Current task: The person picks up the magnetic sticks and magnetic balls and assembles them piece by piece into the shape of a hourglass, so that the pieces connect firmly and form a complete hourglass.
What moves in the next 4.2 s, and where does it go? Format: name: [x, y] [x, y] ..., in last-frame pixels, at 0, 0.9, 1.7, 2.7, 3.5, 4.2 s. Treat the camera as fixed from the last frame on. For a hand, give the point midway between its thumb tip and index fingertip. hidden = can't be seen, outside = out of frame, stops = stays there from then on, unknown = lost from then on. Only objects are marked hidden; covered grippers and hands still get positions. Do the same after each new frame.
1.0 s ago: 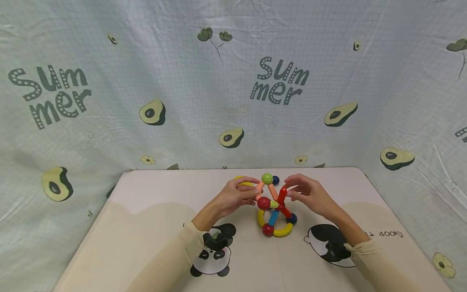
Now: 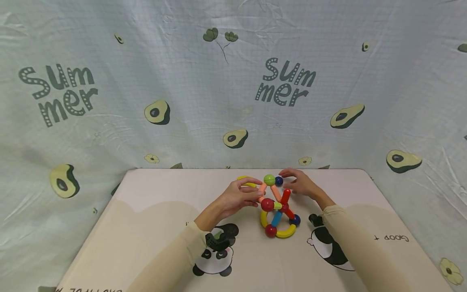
dark blue magnetic ball: [279, 181] [280, 182] [298, 175] [289, 186] stops
right hand: [278, 181] [277, 183] [294, 176] [285, 188] [283, 186] [285, 205]

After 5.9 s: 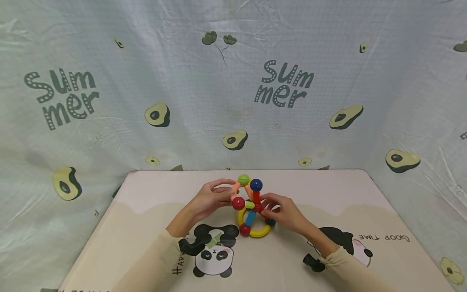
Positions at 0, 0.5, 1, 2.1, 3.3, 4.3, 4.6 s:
magnetic stick-and-ball hourglass structure: [253, 208] [240, 208] [236, 208] [234, 203] [237, 211] stops
dark blue magnetic ball: [256, 185] [241, 184] [237, 184] [235, 180] [237, 187] stops
yellow curved magnetic stick: [249, 185] [249, 185] [249, 185] [247, 180] [256, 194] [258, 183] [252, 175]
left hand: [232, 186] [217, 187] [213, 187] [212, 181] [214, 189] stops
right hand: [256, 207] [243, 205] [239, 205] [246, 182] [251, 196] [251, 182] [246, 172]

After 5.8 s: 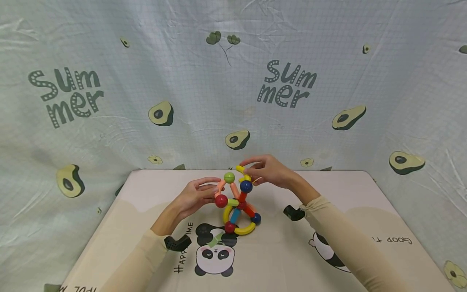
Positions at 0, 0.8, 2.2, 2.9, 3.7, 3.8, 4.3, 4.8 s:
yellow curved magnetic stick: [244, 179] [244, 179] [244, 179] [244, 179] [246, 182] [248, 183] [256, 186] [266, 190]
right hand: [240, 170] [241, 172] [241, 171] [246, 177] [246, 180] [247, 182] [252, 188] [261, 190]

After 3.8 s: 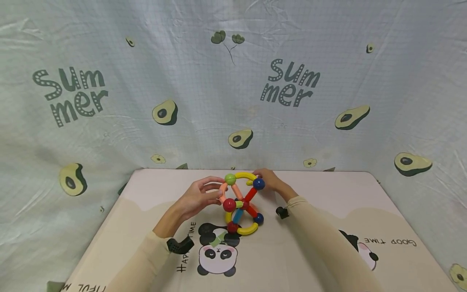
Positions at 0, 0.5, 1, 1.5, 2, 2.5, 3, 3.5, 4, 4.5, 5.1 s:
yellow curved magnetic stick: [251, 182] [260, 185] [269, 189] [279, 189] [278, 193] [274, 196] [270, 196] [266, 197] [260, 200] [255, 200] [255, 199]
right hand: [250, 181] [255, 187] [265, 189] [273, 186] [271, 189] [268, 191] [265, 191] [262, 193] [257, 195] stops

